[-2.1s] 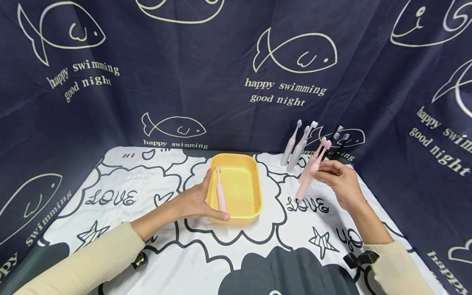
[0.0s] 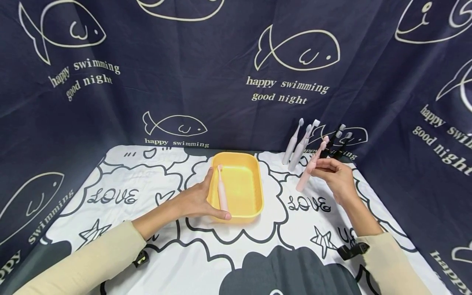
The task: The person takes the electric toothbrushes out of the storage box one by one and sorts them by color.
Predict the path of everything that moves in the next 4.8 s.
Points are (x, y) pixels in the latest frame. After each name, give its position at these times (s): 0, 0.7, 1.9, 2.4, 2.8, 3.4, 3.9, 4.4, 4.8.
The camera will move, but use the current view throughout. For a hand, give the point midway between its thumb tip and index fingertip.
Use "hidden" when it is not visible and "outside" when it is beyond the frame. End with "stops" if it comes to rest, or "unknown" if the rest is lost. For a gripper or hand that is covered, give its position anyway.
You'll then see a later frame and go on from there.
right hand: (317, 166) (318, 175) (299, 183) (283, 180) (268, 177) (249, 178) (238, 182) (229, 185) (227, 191)

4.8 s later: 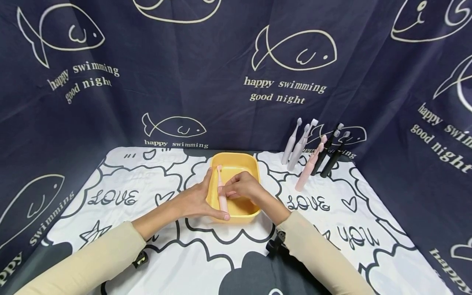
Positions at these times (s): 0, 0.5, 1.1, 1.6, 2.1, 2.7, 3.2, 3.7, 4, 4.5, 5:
pink electric toothbrush: (221, 191) (222, 191) (224, 191) (225, 187) (237, 171) (253, 168) (264, 168) (283, 168) (294, 168) (312, 166) (323, 167)
right hand: (226, 191) (226, 196) (229, 195) (229, 189) (241, 172) (257, 170) (269, 172) (287, 174) (298, 173) (317, 172) (330, 170)

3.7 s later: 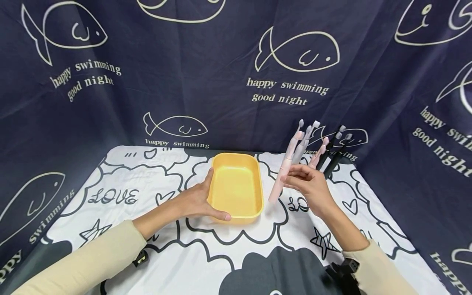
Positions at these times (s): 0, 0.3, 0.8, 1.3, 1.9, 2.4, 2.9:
pink electric toothbrush: (285, 170) (296, 170) (313, 168) (325, 169) (329, 170) (323, 172) (323, 173)
right hand: (288, 175) (300, 174) (318, 174) (332, 172) (332, 173) (326, 176) (326, 177)

